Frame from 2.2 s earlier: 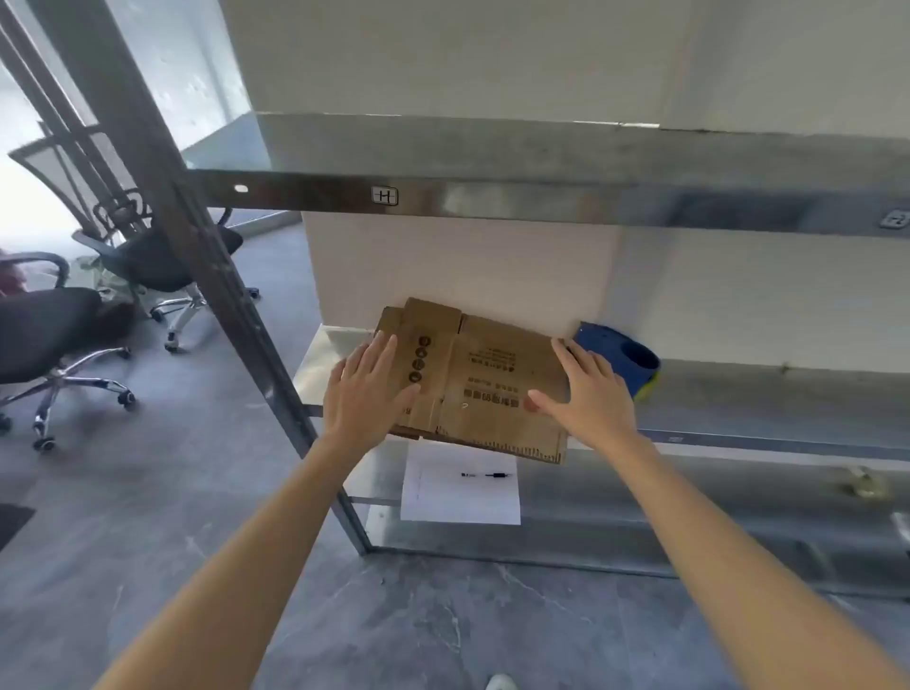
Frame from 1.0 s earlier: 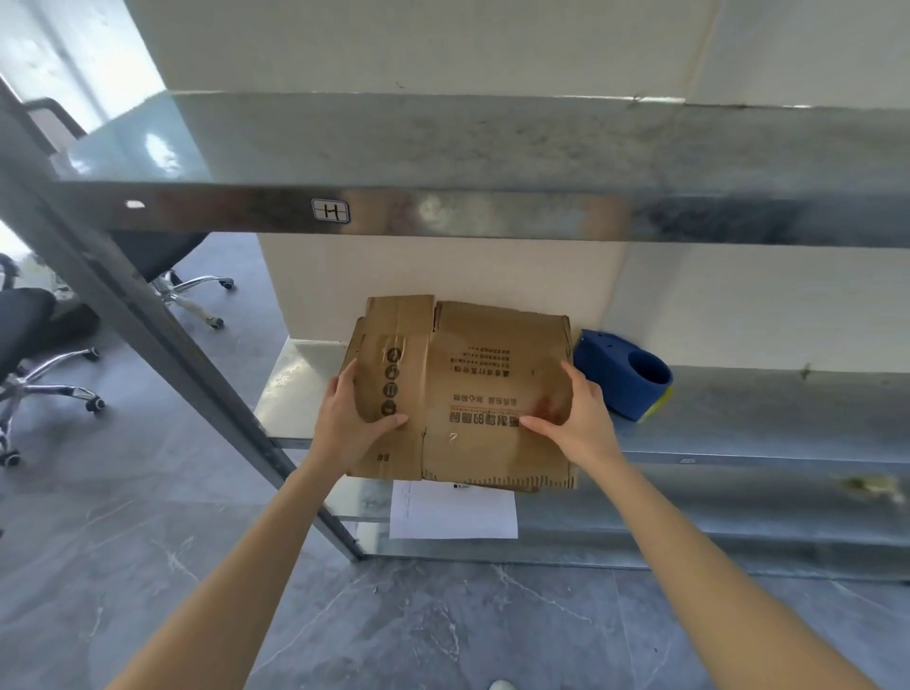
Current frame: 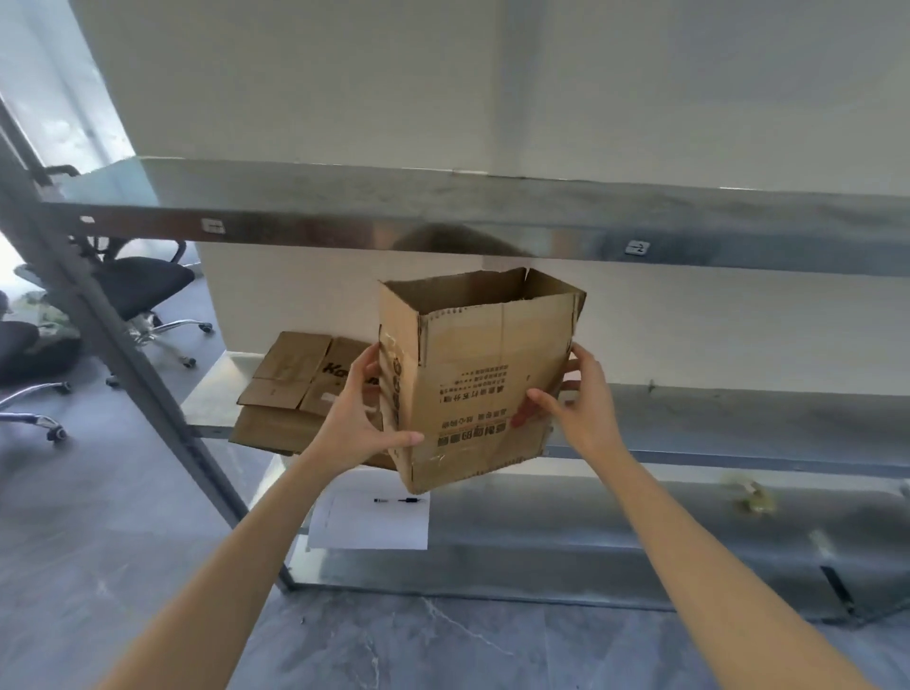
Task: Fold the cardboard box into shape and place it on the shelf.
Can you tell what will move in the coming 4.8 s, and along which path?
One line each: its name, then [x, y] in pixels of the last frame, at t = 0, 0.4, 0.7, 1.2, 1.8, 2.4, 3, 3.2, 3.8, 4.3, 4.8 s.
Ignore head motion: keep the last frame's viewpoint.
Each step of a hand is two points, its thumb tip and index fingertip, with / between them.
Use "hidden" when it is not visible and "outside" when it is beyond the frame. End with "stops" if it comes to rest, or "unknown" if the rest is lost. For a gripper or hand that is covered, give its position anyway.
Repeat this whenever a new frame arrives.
small brown cardboard box with red logo: [476, 377] [603, 384] [638, 366] [643, 363] [660, 354] [673, 362] [665, 364] [663, 366] [660, 366] [678, 370] [667, 375]
left hand: [427, 434]/[387, 348] [540, 439]/[516, 347] [589, 409]/[562, 328] [585, 403]/[585, 324] [623, 366]/[587, 305] [628, 351]/[604, 308] [612, 334]/[607, 311] [611, 337]/[601, 308] [622, 341]/[607, 299] [648, 358]/[628, 346] [628, 356]/[618, 308]
right hand: [526, 389]/[562, 345] [647, 404]/[693, 359] [673, 389]/[719, 352] [674, 393]/[712, 361] [698, 359]/[724, 330] [722, 350]/[742, 321] [726, 339]/[722, 317] [726, 346]/[717, 319] [696, 346]/[692, 308] [721, 341]/[706, 319] [719, 359]/[727, 313]

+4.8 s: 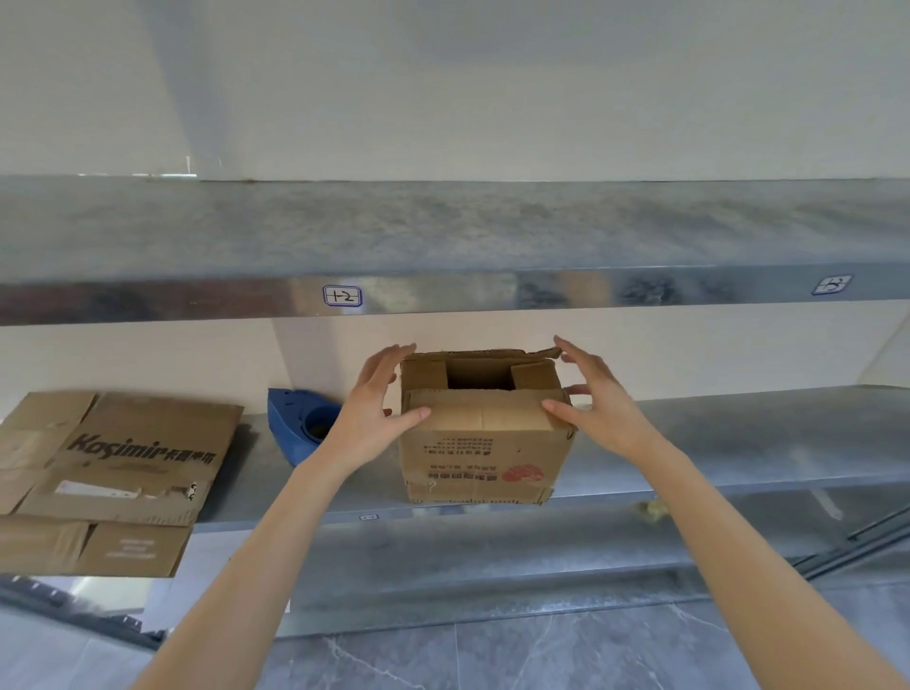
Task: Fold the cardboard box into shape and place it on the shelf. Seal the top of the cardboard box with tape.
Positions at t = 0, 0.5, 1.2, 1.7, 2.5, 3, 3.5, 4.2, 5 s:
small brown cardboard box with red logo: [482, 427] [446, 428] [451, 441] [480, 442] [479, 431] [478, 428] [477, 428] [491, 418] [491, 418]
left hand: [430, 408]/[416, 346] [391, 406]/[388, 381] [396, 426]/[394, 401] [429, 424]/[425, 400] [432, 408]/[425, 385] [436, 407]/[427, 375] [377, 415]/[355, 378] [207, 449]/[203, 412] [200, 448]/[201, 417]
right hand: [544, 400]/[554, 340] [506, 402]/[507, 377] [506, 410]/[507, 387] [534, 406]/[529, 386] [529, 398]/[526, 378] [532, 395]/[530, 376] [488, 371]/[485, 348] [276, 440]/[284, 395] [290, 451]/[295, 403]

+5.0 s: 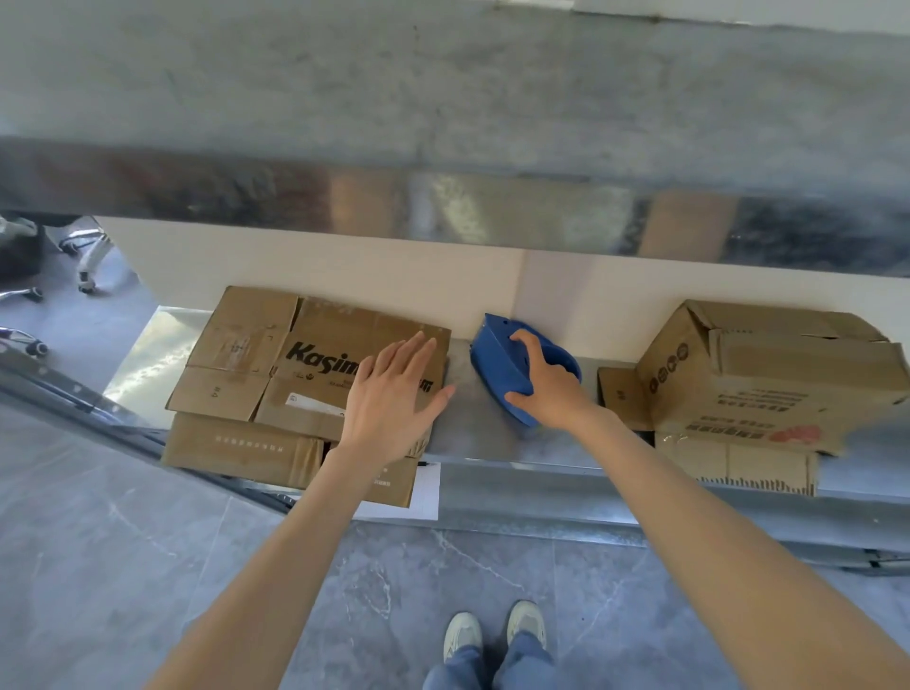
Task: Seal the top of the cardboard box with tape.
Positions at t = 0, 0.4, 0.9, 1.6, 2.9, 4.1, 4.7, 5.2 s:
small brown cardboard box with red logo: [768, 390] [768, 390] [768, 390] [787, 395] [659, 406] [784, 458] stops
blue tape dispenser: [515, 367] [517, 367] [592, 337] outside [776, 364] [710, 377] [716, 397] [764, 395]
left hand: [450, 383]/[427, 342] [445, 391]/[424, 350] [497, 371]/[481, 336] [764, 351]/[718, 306] [573, 373]/[566, 335] [607, 340]/[630, 301] [595, 350]/[629, 351] [568, 350]/[573, 346]
right hand: [512, 391]/[516, 336] [517, 381]/[515, 336] [581, 346]/[583, 286] outside [761, 382]/[791, 325] [710, 415]/[714, 336] [720, 430]/[712, 351] [770, 420]/[763, 346]

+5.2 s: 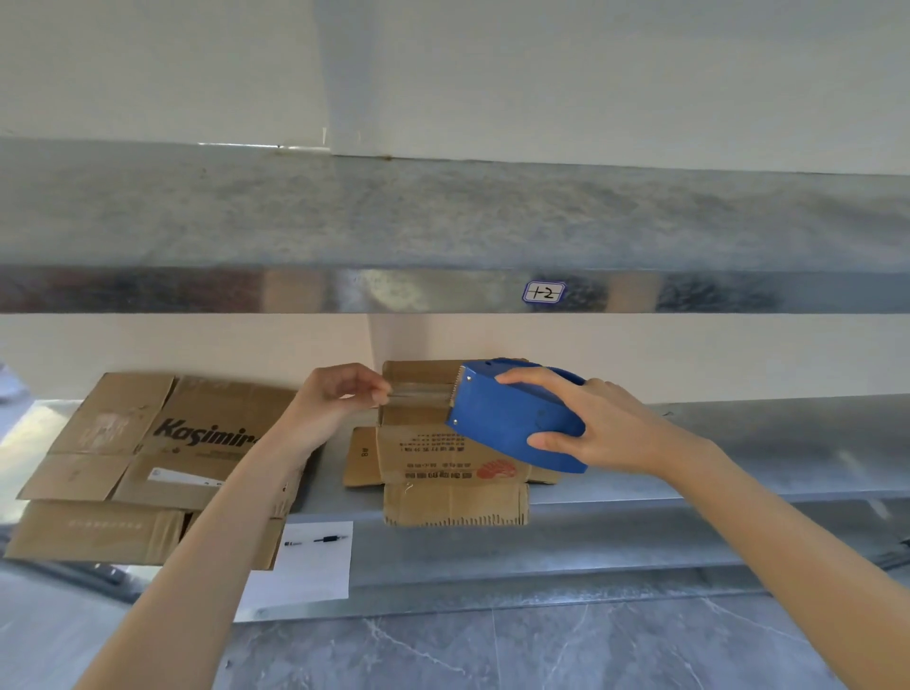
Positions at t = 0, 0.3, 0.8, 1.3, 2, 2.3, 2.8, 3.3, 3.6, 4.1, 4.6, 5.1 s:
small brown cardboard box with red logo: [444, 441] [444, 441] [444, 441] [444, 441] [456, 437] [460, 438] [471, 444] [471, 447] [473, 452] stops
blue tape dispenser: [518, 413] [528, 417] [526, 424] [534, 415] [579, 419] stops
left hand: [387, 396]/[390, 392] [363, 386]/[368, 383] [375, 365]/[380, 362] [357, 373]/[355, 369] [385, 414]/[377, 395] [389, 418]/[381, 399] [402, 422]/[388, 403] [409, 421]/[393, 405] [396, 402]/[394, 406] [395, 407]/[391, 400] [390, 435]/[384, 423] [469, 455]/[426, 379]
right hand: [527, 432]/[500, 373] [540, 439]/[509, 381] [524, 452]/[498, 375] [537, 444]/[514, 376] [570, 420]/[554, 366] [571, 403]/[552, 361] [567, 409]/[543, 375] stops

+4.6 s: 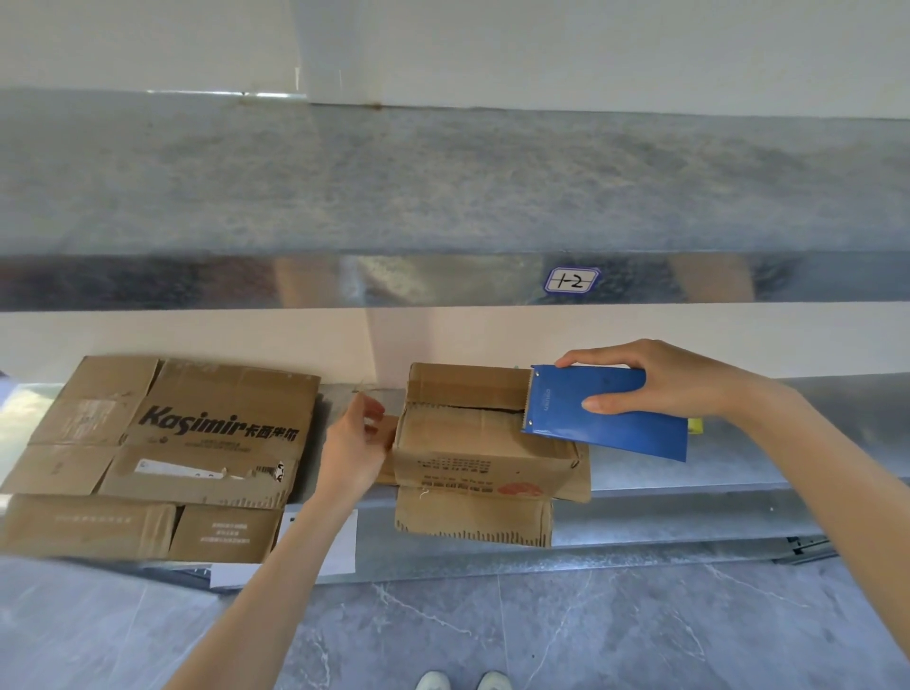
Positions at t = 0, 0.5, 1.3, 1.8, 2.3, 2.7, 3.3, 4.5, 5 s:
small brown cardboard box with red logo: [481, 450] [485, 451] [492, 450] [496, 446] [505, 445] [507, 444] [504, 445] [500, 449] [484, 440]
blue tape dispenser: [606, 410] [606, 409] [619, 411] [668, 419] [696, 427] [710, 427] [652, 440] [662, 416] [625, 407]
left hand: [390, 423]/[384, 410] [477, 451]/[429, 364] [473, 465]/[455, 368] [476, 465]/[455, 369] [476, 464]/[455, 368] [477, 467]/[457, 369] [475, 472]/[458, 369] [475, 465]/[458, 367] [462, 462]/[432, 366]
right hand: [582, 401]/[555, 362] [580, 398]/[553, 360] [598, 402]/[567, 362] [651, 414]/[612, 371] [679, 420]/[638, 378] [693, 420]/[650, 381] [621, 429]/[596, 385] [645, 404]/[653, 358] [604, 408]/[622, 366]

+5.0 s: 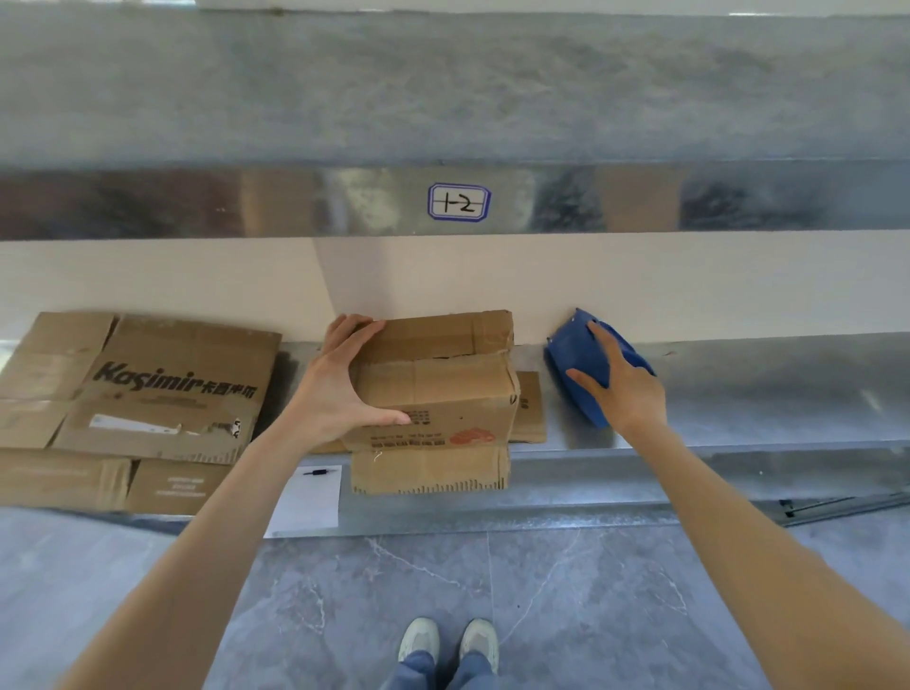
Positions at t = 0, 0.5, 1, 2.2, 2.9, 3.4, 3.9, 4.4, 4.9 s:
left hand: [412, 419]/[385, 321] [412, 420]/[384, 323] [418, 428]/[389, 326] [385, 355]/[377, 327] [381, 357]/[353, 313] [412, 369]/[399, 319] [410, 362]/[399, 313] [402, 359]/[391, 317] [401, 364]/[392, 318]
right hand: [574, 366]/[596, 323] [585, 369]/[613, 336] [450, 336]/[479, 293] [447, 351]/[472, 316] [471, 342]/[507, 299] [434, 361]/[443, 311] [432, 355]/[440, 311] [434, 354]/[449, 310] [443, 346]/[457, 304]

